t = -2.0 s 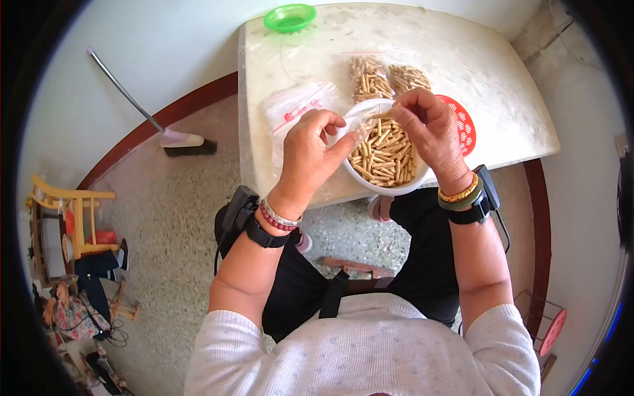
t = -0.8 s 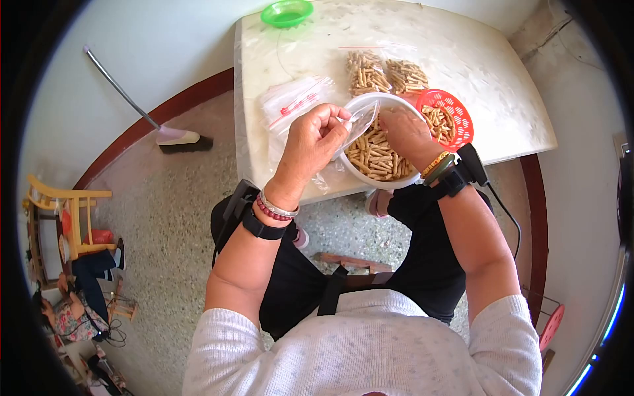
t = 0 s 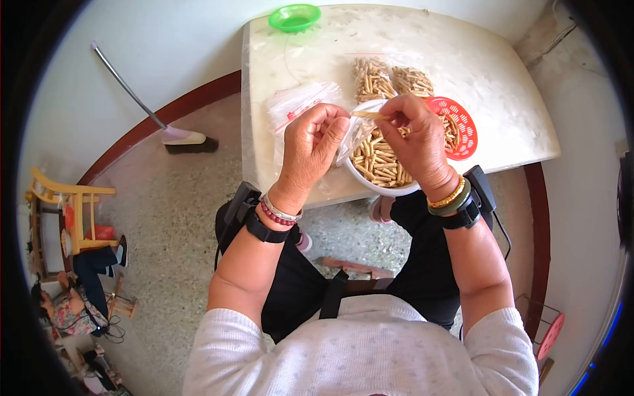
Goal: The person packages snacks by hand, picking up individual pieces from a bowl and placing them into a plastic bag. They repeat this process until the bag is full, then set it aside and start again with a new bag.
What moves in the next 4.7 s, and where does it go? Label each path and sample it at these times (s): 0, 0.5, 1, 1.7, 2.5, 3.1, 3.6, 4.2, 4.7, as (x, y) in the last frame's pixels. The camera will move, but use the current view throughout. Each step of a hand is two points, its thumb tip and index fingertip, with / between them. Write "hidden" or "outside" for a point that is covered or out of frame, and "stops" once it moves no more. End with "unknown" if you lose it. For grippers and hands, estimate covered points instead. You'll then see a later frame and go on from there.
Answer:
clear zip bag, partly filled: (345, 142) (343, 141) (345, 141) (340, 136) (334, 132) (342, 140) (337, 139) stops
tan snack stick: (369, 115) (357, 120) (360, 121) (352, 129) (334, 125) hidden hidden hidden hidden
tan snack stick: hidden hidden hidden hidden hidden hidden hidden (370, 114) (357, 115)
left hand: (347, 118)/(344, 118) (339, 115)/(335, 124) (349, 119)/(344, 118) (338, 122)/(336, 126) (326, 116)/(325, 110) (343, 114)/(335, 107) (325, 107)/(321, 95) (336, 112)/(332, 122) (338, 118)/(337, 132)
right hand: (379, 122)/(388, 113) (381, 126)/(381, 106) (369, 128)/(374, 119) (367, 128)/(372, 122) (381, 100)/(377, 87) (367, 159)/(379, 159) (393, 124)/(395, 124) (380, 113)/(376, 104) (363, 119)/(363, 107)

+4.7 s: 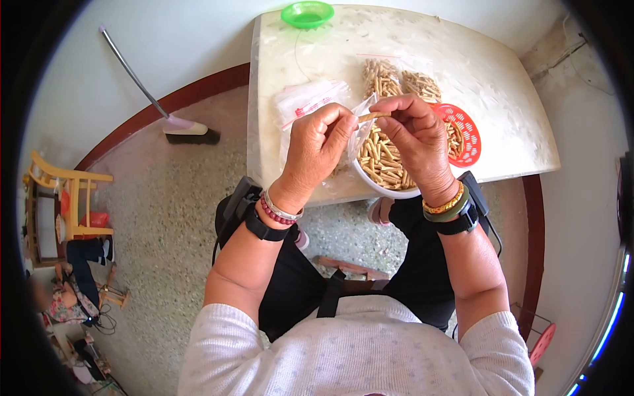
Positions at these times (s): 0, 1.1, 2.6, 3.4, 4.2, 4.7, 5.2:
tan snack stick: hidden hidden hidden (373, 123) (363, 113) (369, 118) (367, 121)
left hand: (353, 118)/(350, 131) (359, 129)/(345, 130) (348, 119)/(344, 115) (357, 118)/(341, 125) (350, 111)/(346, 114) (356, 117)/(353, 115) (357, 116)/(349, 116)
right hand: (379, 121)/(379, 109) (389, 114)/(396, 110) (381, 175)/(383, 174) (370, 132)/(383, 122) (376, 125)/(381, 123) (375, 126)/(379, 116) (376, 125)/(380, 124)

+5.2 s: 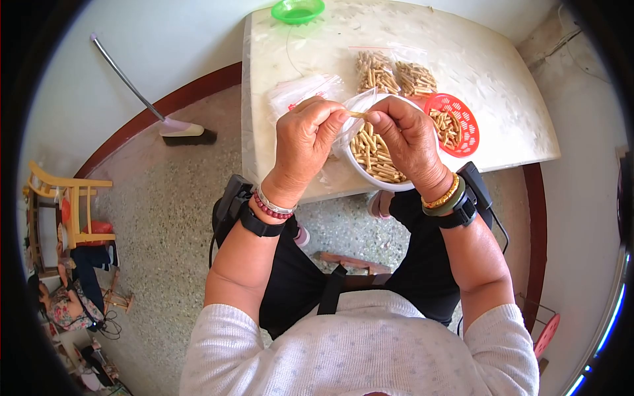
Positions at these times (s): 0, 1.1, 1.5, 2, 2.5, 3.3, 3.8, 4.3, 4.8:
clear zip bag, partly filled: (345, 131) (327, 123) (335, 125) (346, 102) (346, 102) (346, 102) (346, 102) (330, 130) (325, 126)
tan snack stick: hidden hidden hidden hidden (374, 124) (362, 118) (376, 101) (349, 106) hidden
left hand: (348, 110)/(340, 111) (316, 100)/(318, 102) (334, 110)/(332, 102) (354, 138)/(365, 122) (363, 127)/(353, 114) (349, 120)/(347, 107) (331, 112)/(328, 99) (328, 116)/(324, 112) (310, 106)/(311, 104)
right hand: (368, 118)/(372, 117) (376, 95)/(373, 84) (395, 138)/(396, 136) (391, 133)/(392, 130) (374, 136)/(383, 125) (377, 134)/(383, 113) (386, 115)/(390, 107) (363, 109)/(366, 101) (356, 104)/(349, 93)

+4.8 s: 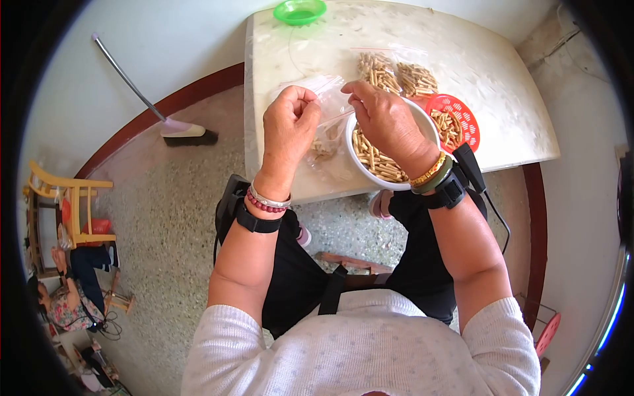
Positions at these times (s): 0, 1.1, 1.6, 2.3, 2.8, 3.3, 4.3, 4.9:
clear zip bag, partly filled: (329, 124) (345, 125) (349, 126) (349, 126) (349, 126) (349, 126) (349, 126) (343, 127)
tan snack stick: hidden hidden (390, 99) (364, 104) (363, 107) (364, 110) (378, 108) (357, 112)
left hand: (314, 104)/(314, 103) (340, 108)/(340, 103) (340, 98)/(342, 98) (351, 110)/(346, 114) (352, 111)/(348, 109) (354, 113)/(350, 113) (324, 91)/(333, 98) (340, 112)/(342, 105)
right hand: (359, 103)/(352, 92) (371, 141)/(371, 141) (398, 104)/(395, 95) (378, 117)/(375, 96) (378, 115)/(375, 96) (380, 109)/(379, 108) (391, 99)/(390, 108) (370, 108)/(371, 101)

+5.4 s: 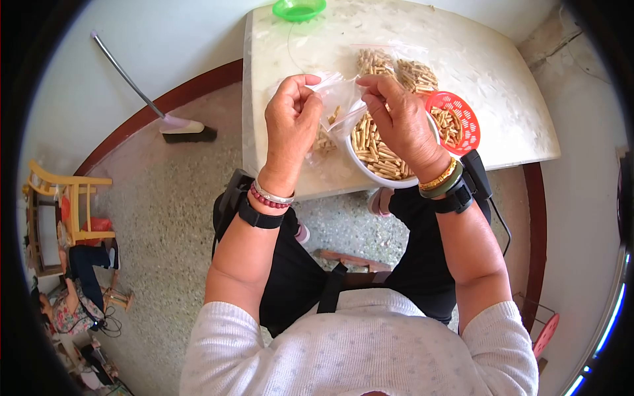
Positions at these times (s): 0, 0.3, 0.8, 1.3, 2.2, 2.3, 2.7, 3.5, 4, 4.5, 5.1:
clear zip bag, partly filled: (333, 119) (338, 119) (354, 117) (354, 117) (354, 117) (354, 117) (354, 117) (337, 120) (343, 116) (344, 119) (337, 126)
tan snack stick: hidden hidden hidden (388, 105) (371, 110) (371, 110) (380, 94) (358, 105) (364, 102) (356, 102) (350, 108)
left hand: (316, 95)/(318, 84) (332, 101)/(331, 91) (335, 96)/(329, 82) (345, 101)/(341, 91) (355, 110)/(357, 100) (355, 111)/(356, 101) (349, 103)/(341, 98) (330, 101)/(331, 101) (350, 107)/(344, 98) (331, 95)/(331, 103) (336, 106)/(337, 110)
right hand: (369, 99)/(364, 84) (393, 96)/(390, 91) (378, 157)/(385, 155) (393, 115)/(402, 107) (381, 120)/(388, 106) (381, 119)/(387, 109) (388, 105)/(395, 100) (372, 105)/(375, 103) (378, 95)/(376, 108) (374, 97)/(374, 102) (363, 110)/(370, 104)

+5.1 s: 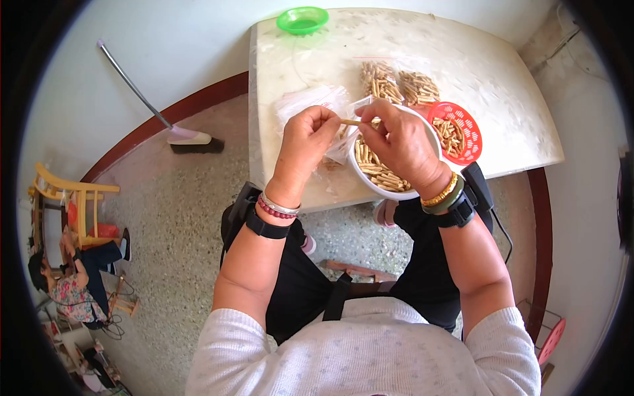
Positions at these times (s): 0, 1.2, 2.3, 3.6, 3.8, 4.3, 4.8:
clear zip bag, partly filled: (339, 141) (345, 138) (346, 138) (354, 135) stops
left hand: (339, 120)/(339, 125) (341, 117)/(340, 122) (342, 114)/(339, 119) (353, 119)/(346, 115) (355, 121)/(348, 115) (354, 124)/(350, 119) (360, 128)/(354, 121)
right hand: (364, 125)/(370, 119) (404, 137)/(402, 137) (410, 163)/(406, 160) (377, 139)/(383, 119) (376, 139)/(382, 118) (374, 133)/(378, 128) (376, 133)/(380, 124)

